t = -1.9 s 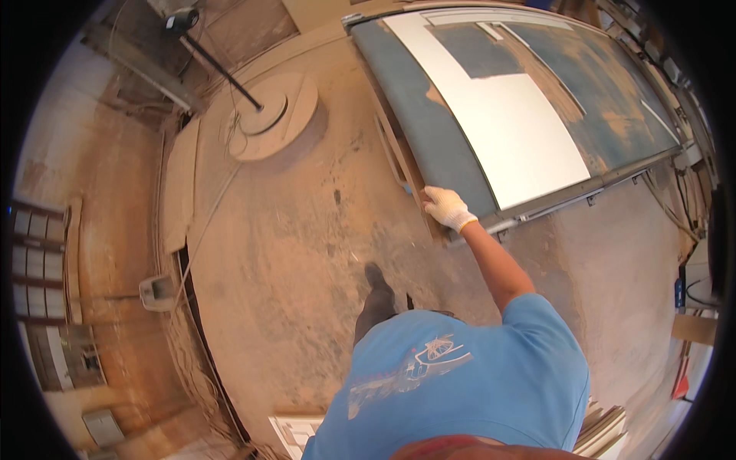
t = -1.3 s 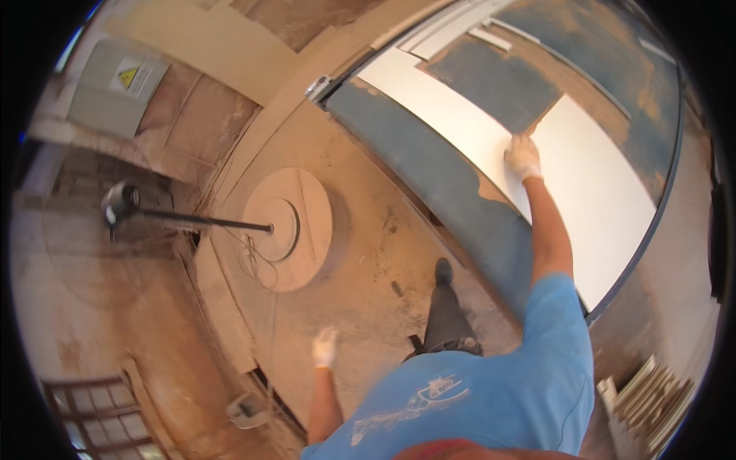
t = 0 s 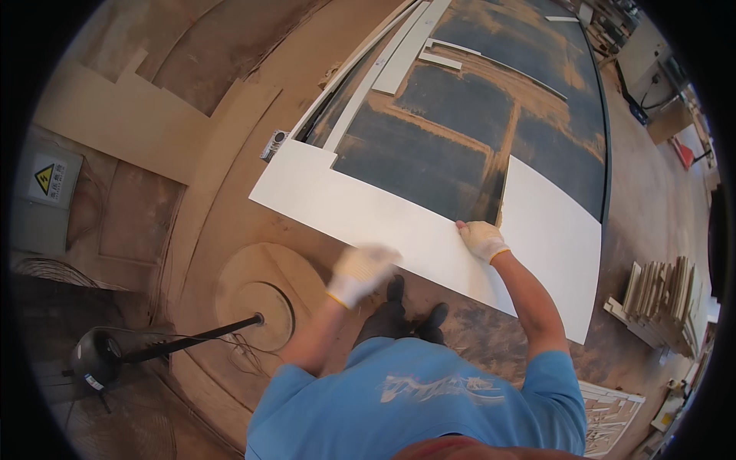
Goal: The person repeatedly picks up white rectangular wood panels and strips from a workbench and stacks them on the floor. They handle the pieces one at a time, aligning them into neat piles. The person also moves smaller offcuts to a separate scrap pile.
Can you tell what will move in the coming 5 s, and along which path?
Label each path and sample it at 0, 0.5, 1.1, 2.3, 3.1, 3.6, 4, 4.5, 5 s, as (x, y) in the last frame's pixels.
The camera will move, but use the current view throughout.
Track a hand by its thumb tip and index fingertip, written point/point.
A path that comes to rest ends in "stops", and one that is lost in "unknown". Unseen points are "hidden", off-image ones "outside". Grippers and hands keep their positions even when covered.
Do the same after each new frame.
large L-shaped white panel: (512, 251) (504, 303) (519, 401) outside hidden outside outside outside outside
long thin white strip: (345, 71) (358, 61) hidden hidden hidden hidden hidden hidden hidden
left hand: (390, 256)/(385, 255) (300, 144)/(287, 154) (383, 122)/(388, 127) (566, 379)/(566, 370) outside/(537, 454) outside outside outside (524, 446)/(518, 440)
right hand: (459, 223)/(467, 237) (449, 268)/(457, 279) (496, 346)/(484, 361) outside outside unknown

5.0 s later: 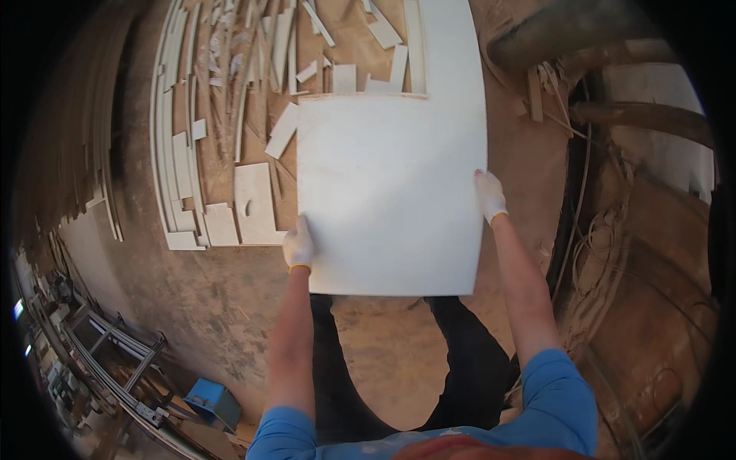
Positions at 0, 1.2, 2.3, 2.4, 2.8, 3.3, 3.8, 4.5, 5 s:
large L-shaped white panel: (408, 161) (393, 141) (402, 130) stops
long thin white strip: hidden hidden hidden hidden outside outside outside (168, 458) (190, 421)
left hand: (299, 218)/(303, 231) (312, 246)/(309, 250) (302, 453)/(308, 451) (299, 453)/(306, 451) (268, 454)/(276, 451) outside/(241, 459) (219, 459)/outside outside/(192, 456) (167, 438)/(173, 429)
right hand: (477, 175)/(480, 179) (465, 254)/(463, 255) (298, 424)/(305, 420) (296, 423)/(302, 420) (234, 422)/(238, 421) (196, 442)/(197, 438) (210, 459)/(211, 456) (184, 459)/(184, 457) outside

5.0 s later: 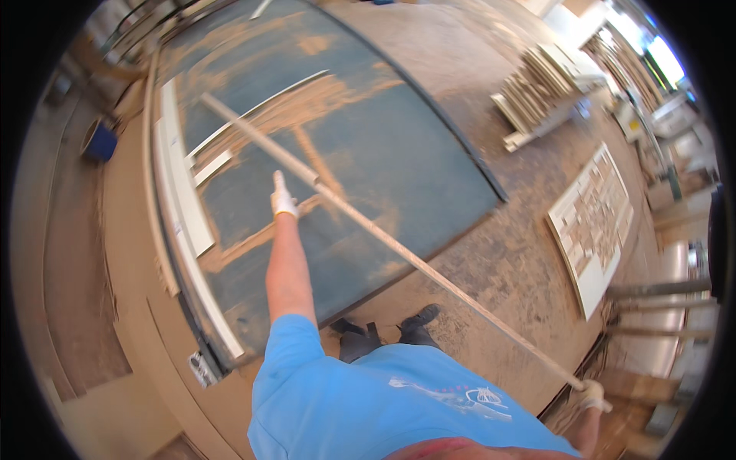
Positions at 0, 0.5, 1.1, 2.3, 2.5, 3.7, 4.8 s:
long thin white strip: (385, 239) (579, 296) (611, 295) (627, 224) (630, 222) hidden hidden
white strip fragment: hidden hidden (455, 52) (597, 207) (596, 211) hidden hidden
left hand: (277, 172)/(285, 189) (367, 156)/(367, 167) (510, 130)/(503, 129) (616, 227)/(607, 223) (614, 223)/(603, 216) (509, 343)/(507, 347) (335, 374)/(330, 377)
right hand: (578, 388)/(581, 386) (625, 363)/(626, 361) (654, 356)/(656, 354) (621, 236)/(619, 244) (625, 238)/(625, 243) (558, 263)/(554, 263) (348, 301)/(338, 299)

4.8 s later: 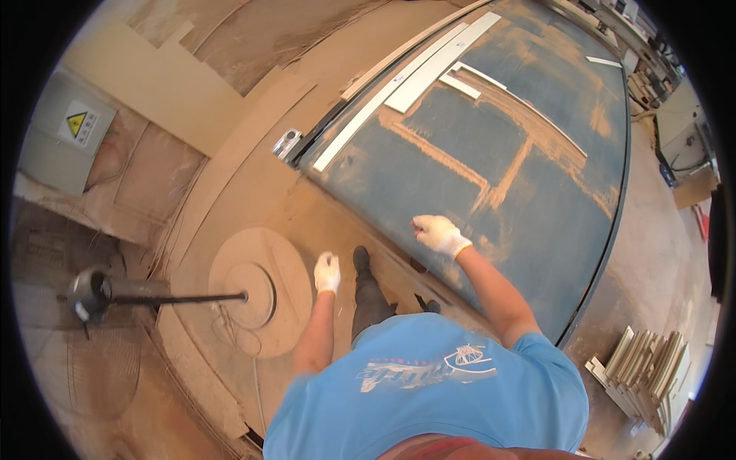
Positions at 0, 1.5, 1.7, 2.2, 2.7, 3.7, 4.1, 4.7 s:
pair of long white labeled boards: (420, 71) (449, 73) (479, 102) (542, 286) (634, 319) hidden hidden hidden
left hand: (335, 256)/(330, 254) (431, 106)/(422, 106) (472, 148)/(460, 148) (534, 192)/(535, 201) (651, 263)/(647, 279) unknown
right hand: (418, 235)/(415, 228) (423, 106)/(446, 120) (471, 152)/(490, 157) (557, 399)/(566, 379) (611, 414)/(621, 410) unknown

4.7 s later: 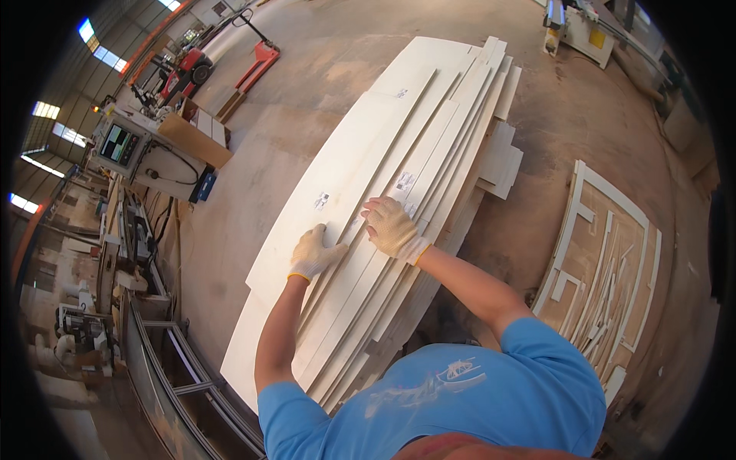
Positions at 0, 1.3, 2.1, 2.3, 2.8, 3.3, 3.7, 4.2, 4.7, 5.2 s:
pair of long white labeled boards: (357, 195) (340, 157) stops
short straight white strip: (153, 382) (153, 382) (153, 382) (153, 382) (153, 382) (153, 382) (162, 386) (162, 400) (181, 448) outside
left hand: (343, 251)/(320, 226) outside outside outside outside outside outside outside outside outside
right hand: (369, 229)/(364, 215) (343, 343)/(332, 339) outside outside outside (185, 416)/(187, 415) (164, 395)/(167, 389) (172, 407)/(168, 401) (192, 446)/(189, 445) outside

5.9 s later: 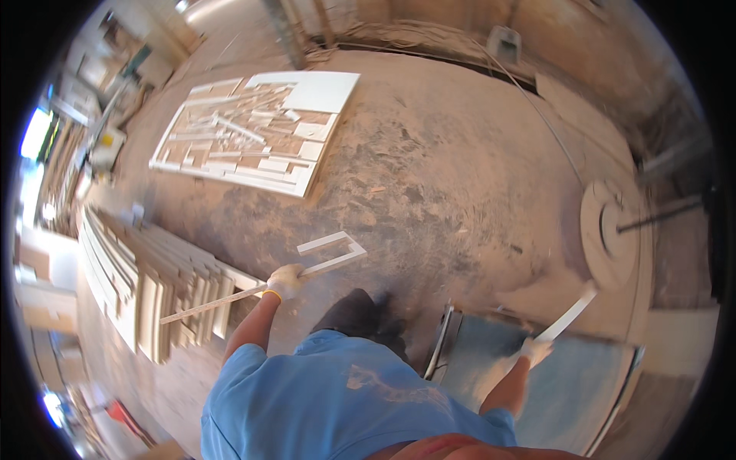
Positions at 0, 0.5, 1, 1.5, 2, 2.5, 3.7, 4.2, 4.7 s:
hook-shaped white offcut: (308, 271) (275, 238) (227, 225) (192, 219) (138, 171) (99, 156) (98, 150) (123, 99) (153, 80)
short straight white strip: (557, 328) (495, 257) (315, 136) (220, 143) (197, 144) (162, 135) (135, 122) (158, 98) (188, 90)
left hand: (307, 277)/(302, 276) (292, 253)/(293, 257) (246, 245)/(250, 248) (208, 232)/(211, 234) (153, 188)/(157, 187) (114, 171)/(117, 171) (103, 162)/(104, 165) (125, 113)/(124, 115) (143, 92)/(144, 93)
right hand: (531, 337)/(549, 341) (506, 286)/(513, 283) (352, 158)/(358, 155) (250, 152)/(258, 148) (224, 152)/(232, 149) (178, 140)/(185, 138) (139, 134)/(143, 137) (159, 109)/(160, 114) (185, 97)/(184, 103)

